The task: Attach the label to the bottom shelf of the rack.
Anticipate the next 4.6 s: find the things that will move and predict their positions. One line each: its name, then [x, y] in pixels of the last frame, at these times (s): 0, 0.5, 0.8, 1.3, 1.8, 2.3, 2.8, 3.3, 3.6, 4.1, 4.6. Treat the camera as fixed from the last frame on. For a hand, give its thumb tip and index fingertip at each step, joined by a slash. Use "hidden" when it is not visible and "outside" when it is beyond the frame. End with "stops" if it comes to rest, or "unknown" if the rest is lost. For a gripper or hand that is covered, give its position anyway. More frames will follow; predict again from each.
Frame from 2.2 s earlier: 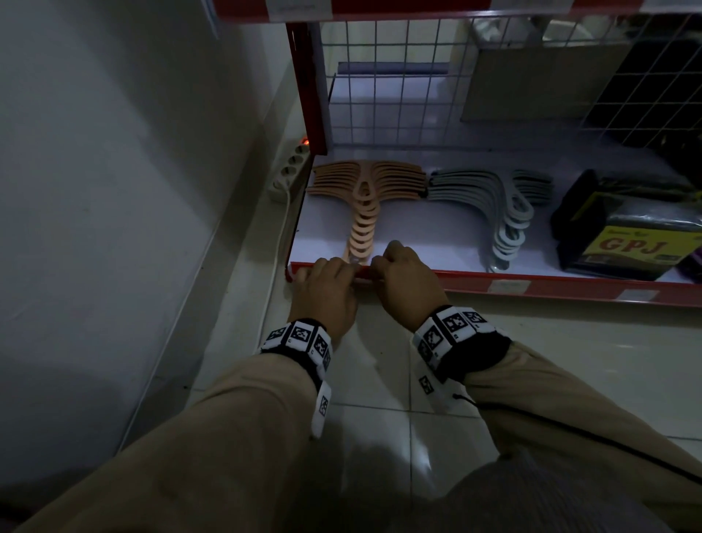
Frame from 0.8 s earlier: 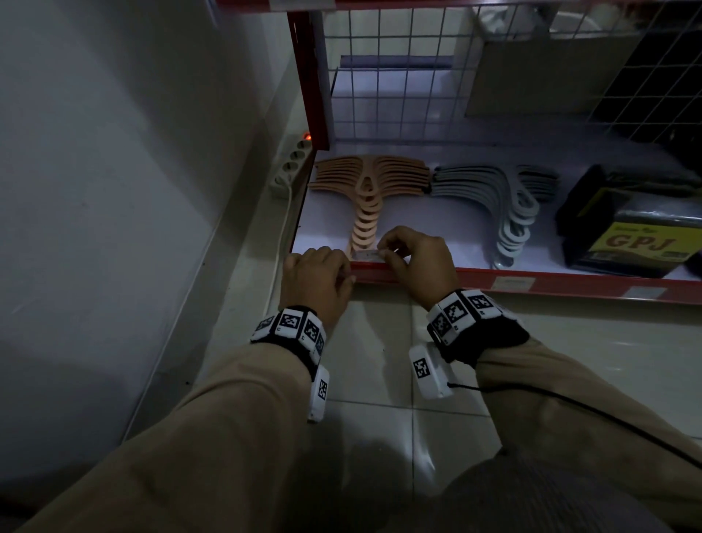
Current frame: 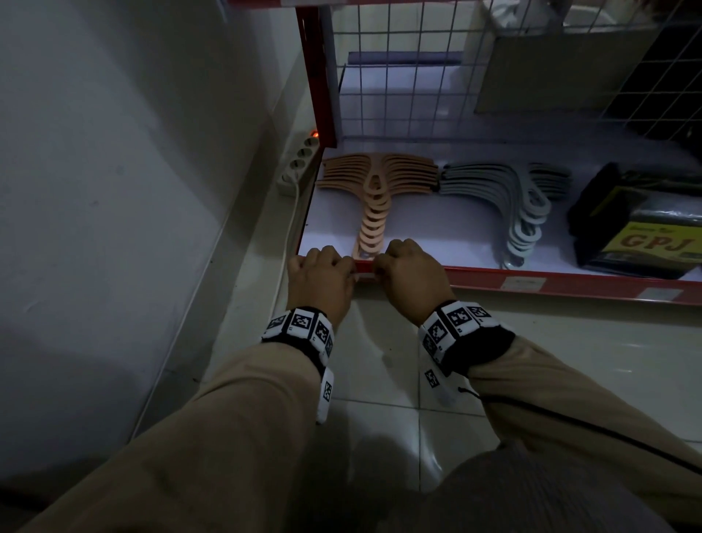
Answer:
left hand: [352, 270]/[348, 265] [350, 271]/[349, 266] [348, 273]/[350, 264] [345, 274]/[344, 268] [449, 218]/[452, 213] [617, 53]/[610, 50] outside outside outside outside outside
right hand: [385, 270]/[381, 268] [388, 273]/[382, 268] [391, 280]/[382, 267] [415, 277]/[405, 267] [490, 235]/[486, 225] [643, 121]/[650, 104] outside outside outside outside outside

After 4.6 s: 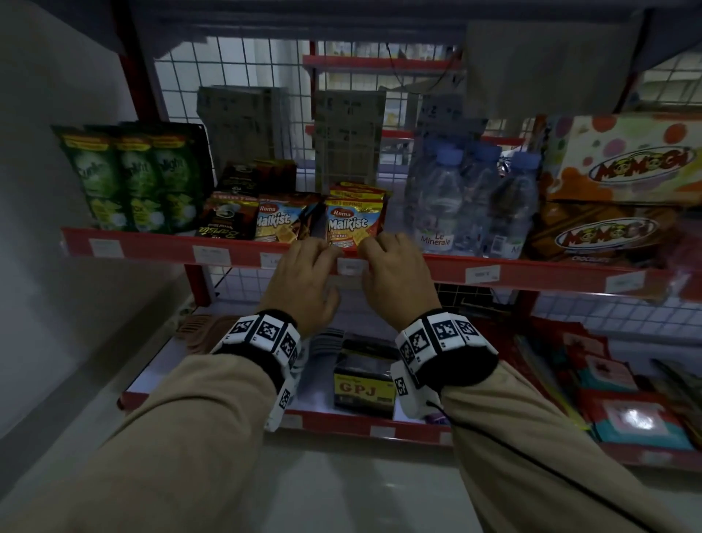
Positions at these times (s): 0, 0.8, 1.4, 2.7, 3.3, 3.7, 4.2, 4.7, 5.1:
white price label marked 1.500: [351, 266] [358, 235] [361, 250] [351, 263] stops
left hand: [332, 287]/[335, 253] [343, 253]/[339, 237] [334, 249]/[334, 249] [333, 256]/[328, 254] [333, 256]/[327, 254] [332, 256]/[326, 253] [337, 295]/[330, 255] [358, 434]/[366, 407] [352, 460]/[363, 425]
right hand: [372, 269]/[366, 255] [363, 241]/[365, 231] [343, 251]/[351, 242] [362, 260]/[361, 253] [358, 259]/[363, 255] [360, 262]/[365, 256] [381, 304]/[380, 296] [395, 439]/[393, 425] [396, 452]/[390, 427]

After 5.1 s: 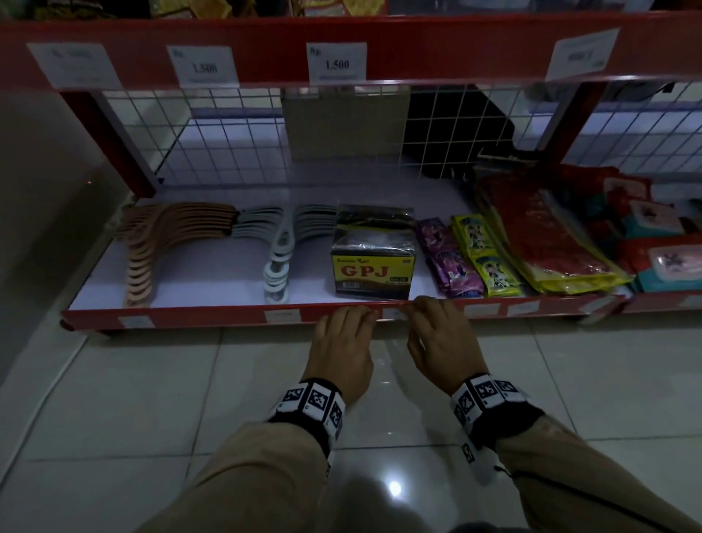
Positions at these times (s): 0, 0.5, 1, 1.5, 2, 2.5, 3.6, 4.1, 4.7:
white paper price label: [394, 314] [394, 314] [394, 314] [392, 313] [387, 311] [396, 300] [375, 317] stops
left hand: [366, 349]/[375, 311] [367, 350]/[376, 313] [376, 349]/[384, 310] [379, 324]/[377, 302] [381, 311]/[376, 308] [354, 316]/[356, 309] [348, 327]/[356, 311] [350, 326]/[358, 303] [406, 341]/[420, 308]
right hand: [417, 334]/[407, 309] [409, 331]/[409, 313] [410, 328]/[405, 313] [406, 308]/[403, 302] [392, 309]/[400, 301] [408, 295]/[402, 293] [397, 316]/[392, 312] [406, 326]/[401, 314] [488, 328]/[485, 308]

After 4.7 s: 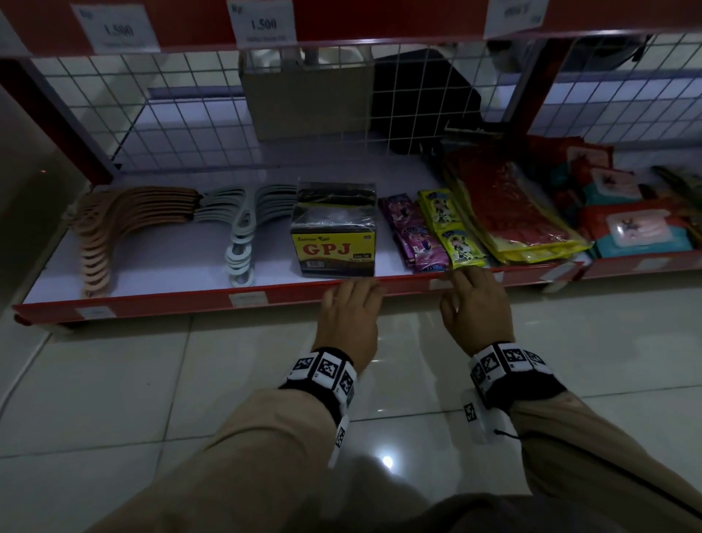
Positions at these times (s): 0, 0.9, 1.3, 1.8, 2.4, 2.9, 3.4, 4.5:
white paper price label: [441, 284] [446, 279] [448, 277] [446, 272] [449, 271] [451, 282] [444, 286] hidden
left hand: [372, 317]/[385, 284] [418, 321]/[431, 287] [424, 293]/[429, 269] [425, 278]/[419, 281] [428, 290]/[422, 280] [421, 297]/[417, 281] [422, 297]/[418, 282] [462, 315]/[467, 278]
right hand: [452, 300]/[450, 281] [459, 302]/[457, 285] [458, 282]/[456, 276] [453, 277]/[457, 277] [459, 270]/[454, 265] [454, 286]/[451, 278] [457, 287]/[454, 285] [504, 283]/[498, 275]

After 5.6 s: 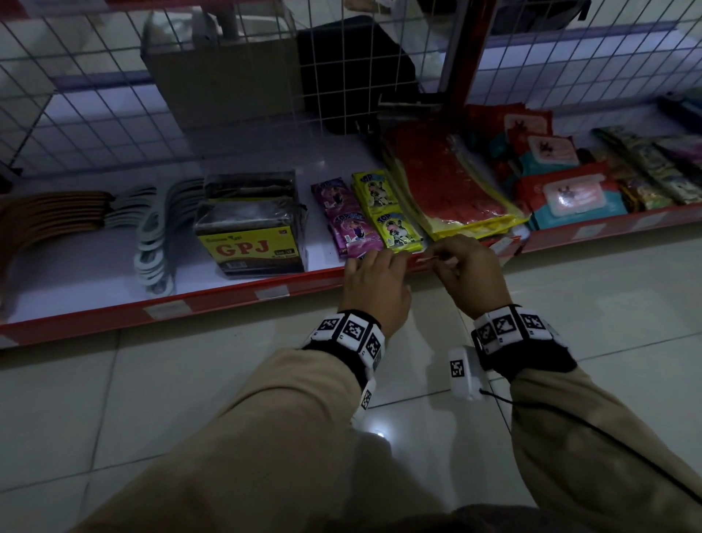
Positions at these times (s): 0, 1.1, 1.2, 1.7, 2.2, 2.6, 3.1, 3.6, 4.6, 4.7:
left hand: [407, 282]/[406, 253] [407, 275]/[405, 250] [408, 279]/[405, 259] [406, 276]/[404, 260] [397, 279]/[400, 263] [395, 279]/[399, 261] [395, 279]/[401, 257] [388, 284]/[403, 257] [362, 172]/[362, 147] [356, 140]/[356, 107]
right hand: [435, 262]/[428, 256] [436, 257]/[430, 252] [434, 263]/[430, 253] [442, 268]/[436, 265] [442, 267]/[441, 262] [441, 268]/[437, 264] [446, 265]/[440, 260] [450, 269]/[438, 257] [417, 128]/[414, 101] [414, 84]/[412, 54]

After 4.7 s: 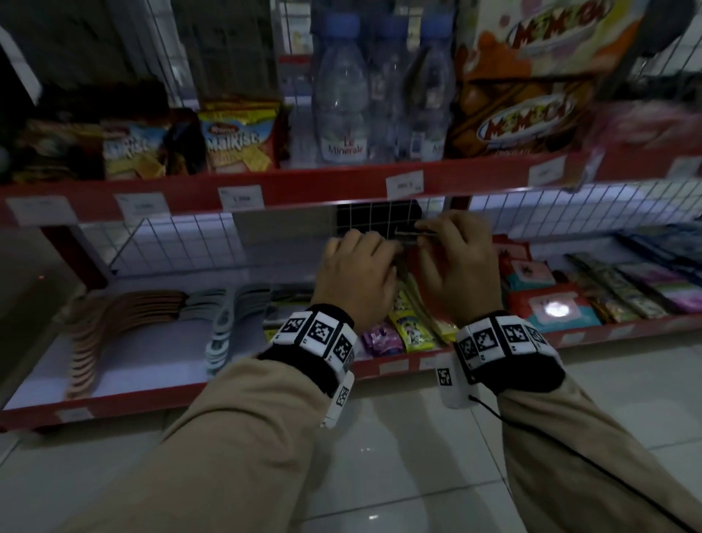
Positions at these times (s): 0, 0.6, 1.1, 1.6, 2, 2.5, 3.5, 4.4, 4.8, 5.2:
white paper price label: [405, 185] [405, 185] [405, 185] [408, 186] [396, 183] [384, 162] [375, 176] [385, 187] stops
left hand: [391, 274]/[391, 255] [368, 225]/[370, 183] [368, 223]/[370, 172] [367, 208]/[372, 171] [368, 194]/[366, 174] [368, 166]/[362, 160] [358, 181]/[355, 166] [363, 181]/[364, 173] [359, 184]/[366, 173] [353, 184]/[361, 171]
right hand: [427, 245]/[425, 230] [409, 186]/[412, 168] [391, 192]/[411, 169] [401, 189]/[404, 174] [403, 178]/[403, 168] [385, 159]/[384, 147] [393, 168]/[386, 164] [400, 181]/[403, 174] stops

